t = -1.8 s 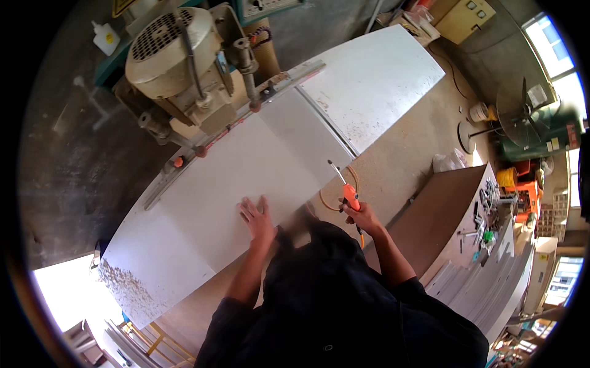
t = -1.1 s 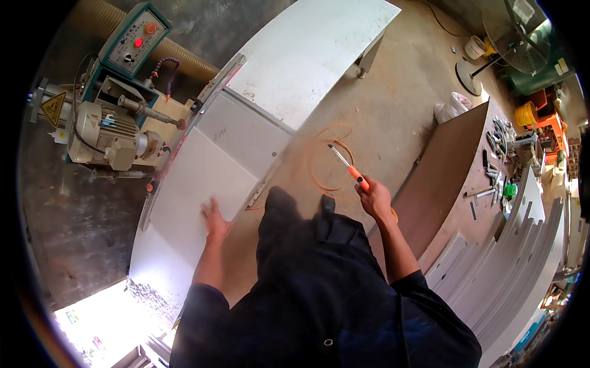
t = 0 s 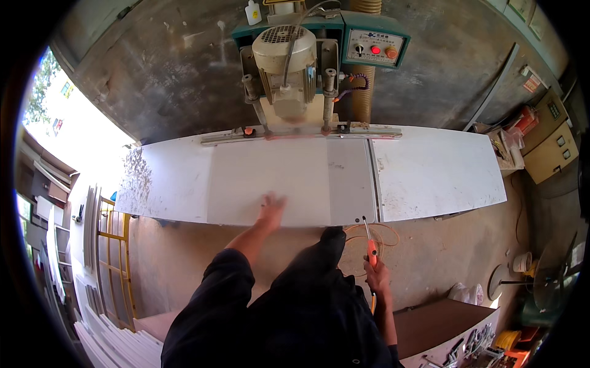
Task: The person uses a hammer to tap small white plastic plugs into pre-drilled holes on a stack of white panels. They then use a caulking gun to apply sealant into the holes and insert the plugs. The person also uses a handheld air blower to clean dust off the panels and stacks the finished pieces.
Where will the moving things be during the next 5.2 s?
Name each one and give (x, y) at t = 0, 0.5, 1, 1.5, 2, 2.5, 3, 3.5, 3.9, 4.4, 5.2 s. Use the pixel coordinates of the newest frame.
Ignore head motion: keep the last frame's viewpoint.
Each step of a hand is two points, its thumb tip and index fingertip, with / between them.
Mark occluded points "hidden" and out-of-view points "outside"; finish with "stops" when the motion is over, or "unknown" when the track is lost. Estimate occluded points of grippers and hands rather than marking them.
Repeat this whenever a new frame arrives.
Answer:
orange air blow gun: (372, 249) (342, 226) (325, 200) (321, 192) (343, 208) (382, 211) (384, 210) (392, 210) (402, 208) stops
white rectangular panel: (269, 182) (269, 181) (266, 183) (266, 184) (284, 183) (327, 181) stops
left hand: (278, 225)/(285, 197) (281, 228)/(287, 196) (237, 230)/(225, 201) (224, 228)/(221, 201) (237, 229)/(235, 203) (284, 229)/(281, 204) stops
right hand: (368, 263)/(369, 261) (341, 239)/(345, 238) (321, 210)/(326, 213) (316, 201)/(323, 206) (339, 216)/(343, 218) (375, 215)/(376, 216) (378, 213)/(378, 217) (386, 212)/(387, 215) (395, 213)/(396, 214) stops

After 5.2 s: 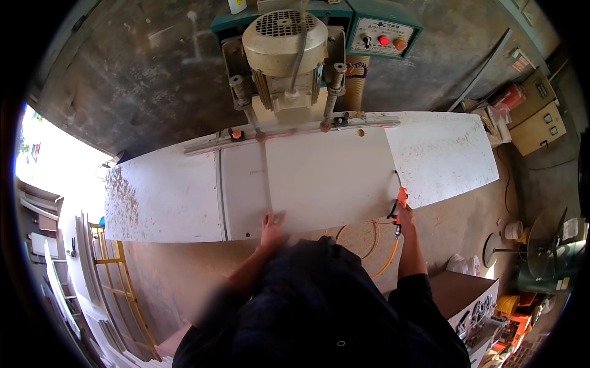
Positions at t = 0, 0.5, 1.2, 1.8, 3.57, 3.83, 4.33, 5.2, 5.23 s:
orange air blow gun: (402, 196) (410, 225) (415, 281) (405, 260) (399, 236) (387, 223) (370, 180) (384, 176) (382, 172)
white rectangular panel: (332, 179) (333, 178) (340, 177) (334, 175) (335, 179) (334, 179) (334, 179) (321, 205) (320, 205)
left hand: (289, 235)/(285, 213) (300, 233)/(304, 207) (305, 229)/(307, 194) (304, 224)/(307, 195) (284, 234)/(275, 216) (275, 230)/(273, 223) (284, 234)/(281, 232) (278, 263)/(278, 264) (277, 263)/(278, 264)
right hand: (398, 202)/(397, 203) (402, 231)/(401, 230) (409, 287)/(404, 283) (401, 270)/(399, 266) (390, 241)/(397, 234) (367, 238)/(374, 227) (364, 189)/(373, 186) (386, 185)/(385, 175) (383, 183)/(382, 172)

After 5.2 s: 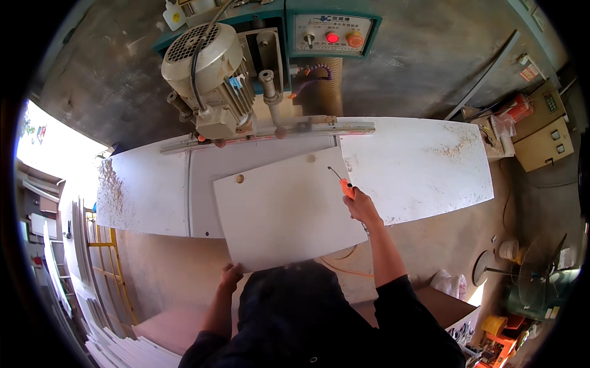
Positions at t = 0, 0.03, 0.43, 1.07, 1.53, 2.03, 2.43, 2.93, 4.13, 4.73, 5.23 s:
orange air blow gun: (347, 188) (344, 184) (294, 212) (408, 171) hidden hidden hidden hidden hidden hidden hidden
white rectangular panel: (288, 210) (287, 210) (288, 208) (287, 208) (254, 224) (139, 270) (99, 316) (96, 351) hidden hidden hidden
left hand: (238, 262)/(240, 263) (237, 262)/(239, 263) (240, 247)/(239, 253) (244, 249)/(245, 258) (229, 247)/(233, 253) (146, 344)/(142, 326) (139, 331)/(139, 323) outside/(120, 367) outside outside (97, 342)/(99, 348)
right hand: (346, 198)/(349, 187) (343, 196)/(344, 183) (299, 219)/(298, 217) (383, 184)/(395, 168) (282, 212)/(280, 194) (250, 233)/(249, 220) (129, 265)/(131, 265) (82, 303)/(85, 311) unknown

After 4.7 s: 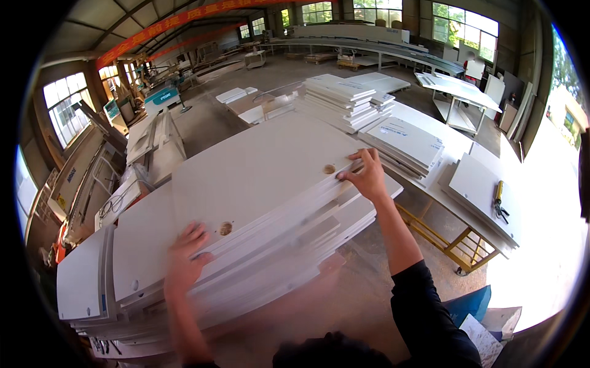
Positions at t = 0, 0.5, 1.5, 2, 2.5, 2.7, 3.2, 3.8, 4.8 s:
white rectangular panel: (263, 175) (288, 161) stops
white panel with blue-printed film: (406, 141) (406, 141) (408, 127) (407, 127) (431, 106) (426, 71) (415, 99) (451, 107) (520, 354)
left hand: (210, 258)/(208, 234) (333, 275)/(324, 253) (429, 163)/(428, 163) (372, 144)/(360, 137) (406, 152)/(401, 155) (396, 102)/(405, 110) (384, 85)/(388, 93) (415, 93)/(415, 96) (535, 312)/(529, 321)
right hand: (341, 176)/(354, 159) (376, 198)/(387, 183) (413, 173)/(427, 167) (424, 174)/(426, 179) (460, 124)/(463, 125) (431, 98)/(434, 97) (411, 107)/(410, 103) (458, 122)/(476, 125) (428, 367)/outside

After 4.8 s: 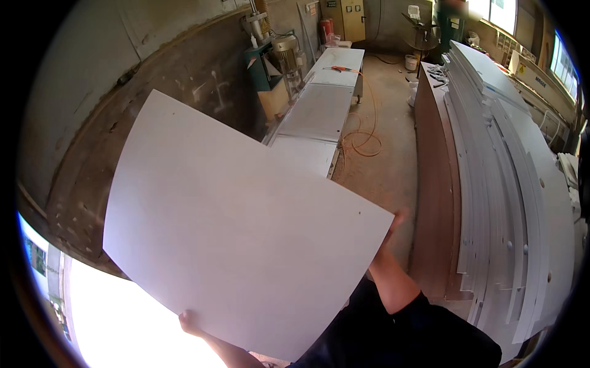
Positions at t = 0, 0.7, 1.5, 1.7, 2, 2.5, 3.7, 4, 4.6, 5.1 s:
orange air blow gun: (339, 69) (339, 69) (339, 69) (339, 69) (339, 68) (342, 75) (346, 109) (346, 108) (351, 89) (387, 70)
white panel with blue-printed film: (235, 235) (332, 150) (316, 137) (316, 138) (312, 139) (315, 144) (313, 139) (312, 138) (314, 142) (311, 133)
left hand: (192, 300)/(196, 291) (312, 191)/(310, 188) (331, 155)/(328, 158) (339, 159)/(338, 166) (348, 148)/(341, 162) (350, 162)/(332, 170) (337, 165)/(317, 161) (338, 165)/(317, 163) (343, 126)/(331, 121) (348, 128)/(326, 118)
right hand: (409, 209)/(341, 201) (368, 123)/(373, 125) (327, 112)/(329, 111) (330, 104)/(328, 102) (338, 78)/(340, 70) (348, 83)/(347, 83) (351, 112)/(343, 109) (351, 112)/(341, 108) (359, 94)/(353, 96) (387, 74)/(385, 77)

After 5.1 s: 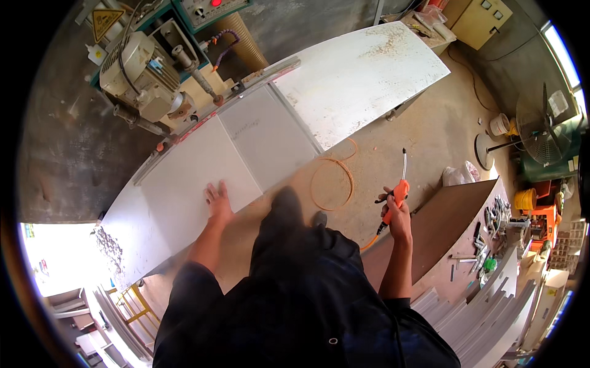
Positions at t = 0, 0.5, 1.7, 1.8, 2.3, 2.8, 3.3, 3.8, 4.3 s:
orange air blow gun: (400, 192) (393, 193) (236, 168) (233, 168) (234, 168) (280, 178) (348, 139) (346, 131) hidden
white panel with blue-printed film: (198, 181) (197, 183) (205, 186) (206, 187) (204, 186) (241, 158) (269, 141) (273, 138) (267, 140)
left hand: (236, 218)/(220, 181) (236, 216)/(222, 181) (190, 253)/(168, 235) (189, 252)/(168, 233) (187, 251)/(168, 231) (221, 229)/(204, 207) (247, 213)/(230, 190) stops
right hand: (391, 197)/(386, 190) (386, 198)/(383, 191) (240, 177)/(254, 173) (237, 177)/(251, 172) (239, 178)/(252, 170) (286, 185)/(296, 184) (342, 144)/(346, 146) (341, 136)/(342, 139) unknown

